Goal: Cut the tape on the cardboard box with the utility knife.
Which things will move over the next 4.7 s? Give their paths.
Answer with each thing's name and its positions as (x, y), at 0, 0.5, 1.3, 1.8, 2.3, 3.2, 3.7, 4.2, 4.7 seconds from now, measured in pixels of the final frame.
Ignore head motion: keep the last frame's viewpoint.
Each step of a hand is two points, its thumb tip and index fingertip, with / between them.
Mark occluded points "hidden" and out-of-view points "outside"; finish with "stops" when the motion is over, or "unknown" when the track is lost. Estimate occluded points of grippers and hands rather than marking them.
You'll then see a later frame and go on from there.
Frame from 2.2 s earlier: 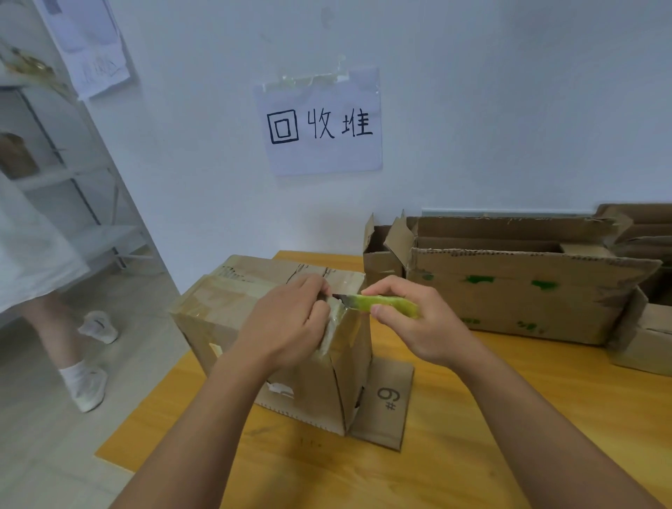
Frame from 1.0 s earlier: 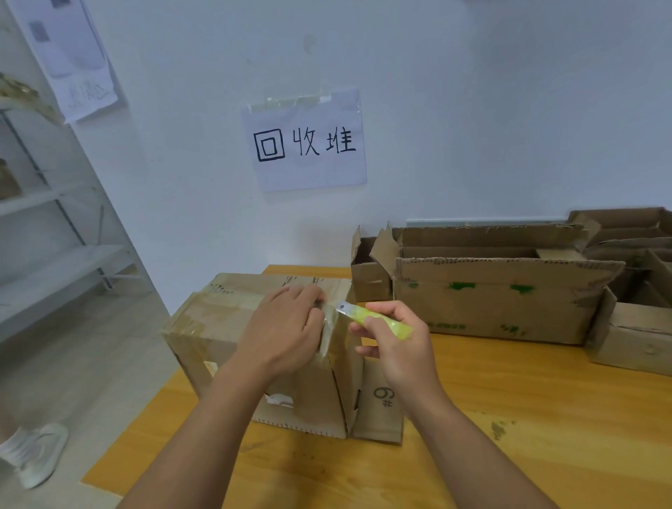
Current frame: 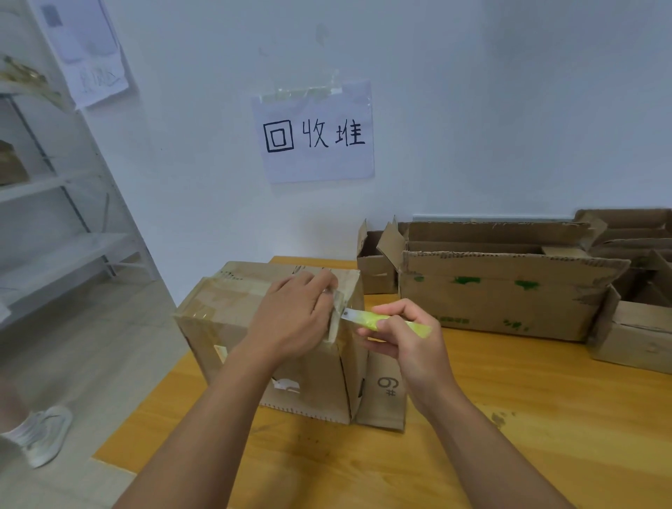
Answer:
cardboard box marked #9: (278, 341) (279, 342) (283, 345) (266, 364) (239, 363) (234, 379) (240, 374) (235, 371) (246, 358)
yellow-green utility knife: (384, 321) (382, 324) (363, 285) (356, 295) (338, 313) (394, 323) (376, 340) (382, 323) (391, 298)
left hand: (325, 290)/(334, 292) (324, 287)/(333, 287) (324, 298)/(331, 281) (262, 372)/(291, 359) (295, 333)/(280, 279) (297, 329)/(311, 283) (301, 325)/(320, 295) (304, 311)/(323, 283) (310, 302)/(328, 278)
right hand: (380, 322)/(371, 318) (372, 324)/(365, 317) (351, 284)/(350, 269) (338, 296)/(345, 277) (324, 326)/(326, 293) (371, 320)/(365, 305) (371, 324)/(359, 332) (383, 303)/(367, 315) (394, 277)/(377, 290)

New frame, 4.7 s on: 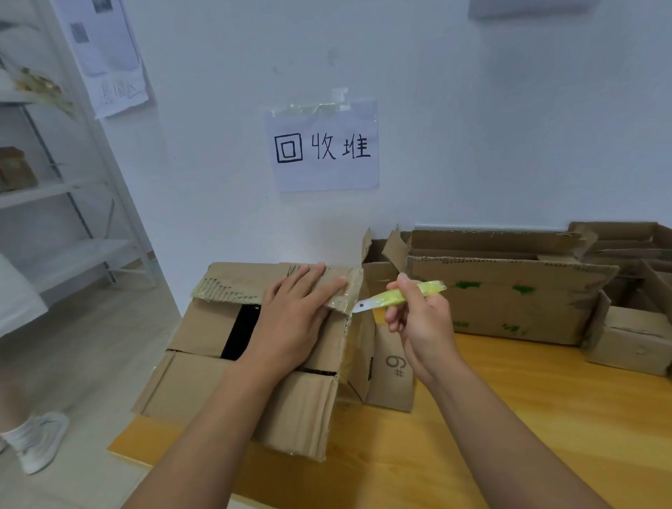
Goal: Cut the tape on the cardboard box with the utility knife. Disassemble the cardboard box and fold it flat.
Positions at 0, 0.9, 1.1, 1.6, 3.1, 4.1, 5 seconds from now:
cardboard box marked #9: (262, 352) (268, 349) (270, 348) (271, 348) (253, 356) (288, 406) (275, 382)
yellow-green utility knife: (398, 297) (396, 254) (409, 255) (391, 291) (354, 255) (480, 478) outside
left hand: (322, 300)/(339, 278) (330, 307)/(343, 282) (334, 305)/(344, 281) (335, 303)/(345, 280) (316, 289)/(307, 258) (318, 341)/(312, 329) (237, 383)/(202, 310)
right hand: (401, 277)/(385, 290) (396, 232)/(386, 244) (414, 239)/(399, 252) (382, 270)/(379, 288) (337, 265)/(344, 248) (470, 438)/(473, 436) (318, 364)/(357, 298)

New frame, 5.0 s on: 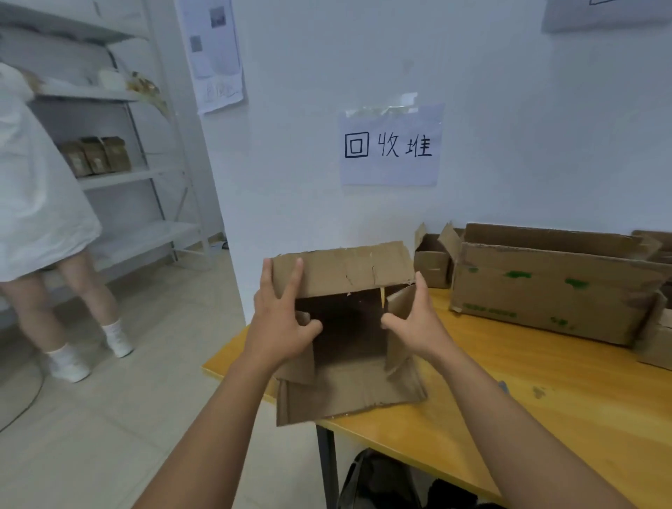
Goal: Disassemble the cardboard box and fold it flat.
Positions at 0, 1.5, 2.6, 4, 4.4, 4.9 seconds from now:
cardboard box marked #9: (344, 325) (348, 259) (331, 273) (355, 257) (350, 281) (343, 326)
left hand: (315, 320)/(298, 257) (260, 251)/(272, 254) (295, 304)/(290, 253) (388, 307)/(351, 234) (339, 342)/(366, 291) (342, 399)/(349, 330)
right hand: (379, 319)/(416, 270) (473, 233)/(415, 242) (414, 288)/(416, 280) (416, 252)/(397, 246) (475, 268)/(433, 269) (420, 337)/(423, 308)

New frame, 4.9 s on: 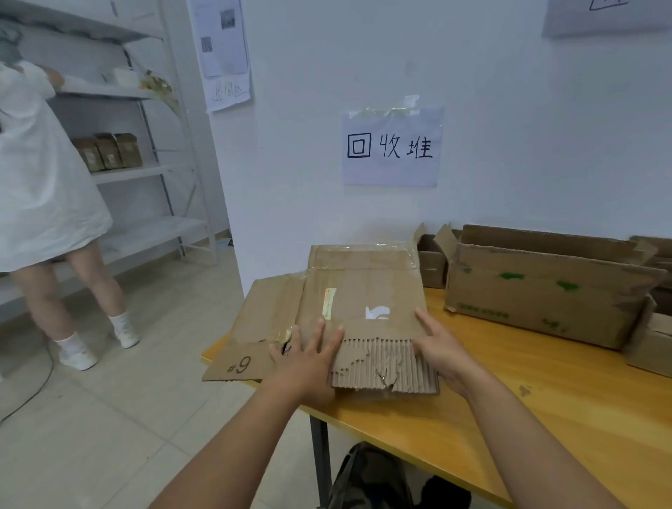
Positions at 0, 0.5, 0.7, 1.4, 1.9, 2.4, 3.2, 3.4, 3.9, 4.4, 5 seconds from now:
cardboard box marked #9: (336, 320) (336, 333) (330, 319) (332, 365) (349, 355) (342, 356) (341, 360) (347, 365) (352, 369) (351, 356) (326, 339)
left hand: (332, 390)/(342, 324) (322, 321)/(304, 293) (315, 307)/(294, 282) (347, 349)/(326, 319) (338, 325)/(325, 311) (345, 331)/(332, 311) (348, 342)/(334, 325) (350, 308)/(340, 293) (352, 315)/(340, 297) (331, 319)/(321, 303) (319, 348)/(312, 328)
right hand: (409, 333)/(415, 305) (394, 322)/(415, 309) (393, 302)/(412, 273) (368, 337)/(380, 319) (364, 319)/(374, 303) (356, 324)/(367, 309) (359, 319)/(368, 303) (360, 318)/(368, 302) (363, 306)/(371, 295) (379, 306)/(388, 302) (379, 336)/(384, 308)

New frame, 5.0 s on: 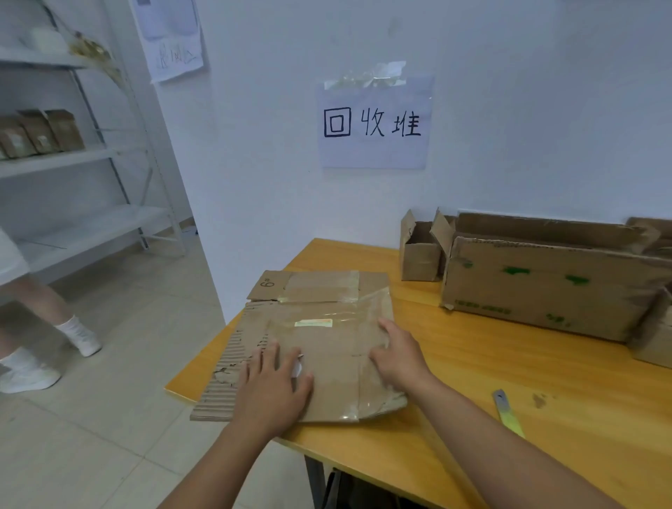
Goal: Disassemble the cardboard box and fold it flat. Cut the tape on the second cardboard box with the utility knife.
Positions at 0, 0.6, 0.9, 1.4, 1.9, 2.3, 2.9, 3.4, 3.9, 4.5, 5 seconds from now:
cardboard box marked #9: (312, 344) (329, 288) (331, 287) (331, 287) (316, 280) stops
yellow-green utility knife: (509, 417) (509, 417) (509, 417) (509, 417) (509, 417) (509, 417) (509, 417) (509, 417) (509, 417) (509, 417) (551, 370)
long cardboard box with green marks: (548, 277) (548, 277) (548, 277) (548, 277) (548, 277) (525, 277) (505, 281) (472, 282) (451, 264) (470, 260) (471, 261)
left hand: (309, 368)/(298, 343) (322, 300)/(317, 287) (331, 296)/(323, 283) (340, 301)/(330, 289) (430, 296)/(422, 271) (485, 279)/(452, 263) (446, 275)/(432, 275) (402, 250)/(394, 254) (397, 250)/(366, 209) (485, 233)/(463, 165) (473, 252)/(454, 192)
right hand: (376, 347)/(378, 313) (378, 294)/(382, 272) (358, 290)/(369, 270) (356, 299)/(364, 286) (464, 307)/(463, 295) (584, 326)/(585, 314) (587, 329)/(647, 306) (567, 305)/(594, 284) (534, 306)/(546, 296) (492, 385)/(506, 358) (546, 363)/(535, 373)

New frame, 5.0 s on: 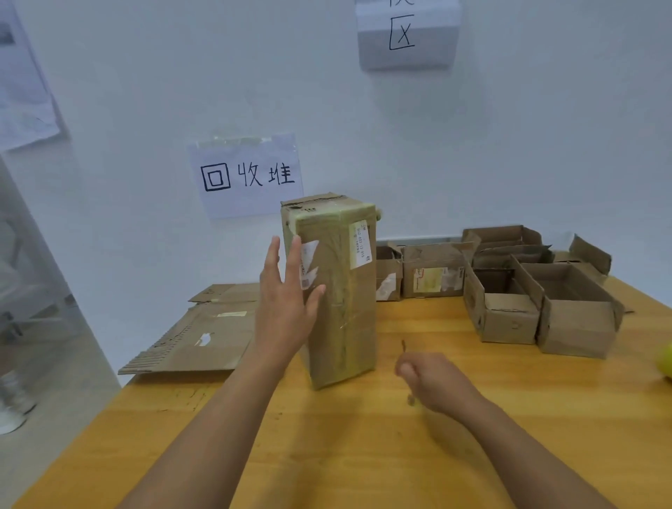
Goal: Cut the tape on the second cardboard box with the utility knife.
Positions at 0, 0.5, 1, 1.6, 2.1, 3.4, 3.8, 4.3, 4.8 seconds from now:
yellow-green utility knife: (406, 369) (362, 249) (347, 233) (356, 230) (342, 237) (341, 273) (342, 286) (346, 314) (350, 327)
left hand: (323, 283)/(293, 235) (328, 244)/(311, 210) (326, 246)/(310, 213) (321, 243)/(307, 213) (316, 243)/(305, 213) (316, 244)/(306, 214) (316, 243)/(307, 214) (317, 245)/(307, 215) (331, 303)/(284, 266)
right hand: (403, 364)/(400, 375) (363, 253)/(346, 240) (347, 235)/(339, 211) (348, 223)/(346, 208) (333, 232)/(336, 213) (336, 264)/(338, 250) (338, 277)/(339, 261) (341, 303)/(341, 288) (345, 318)/(344, 304)

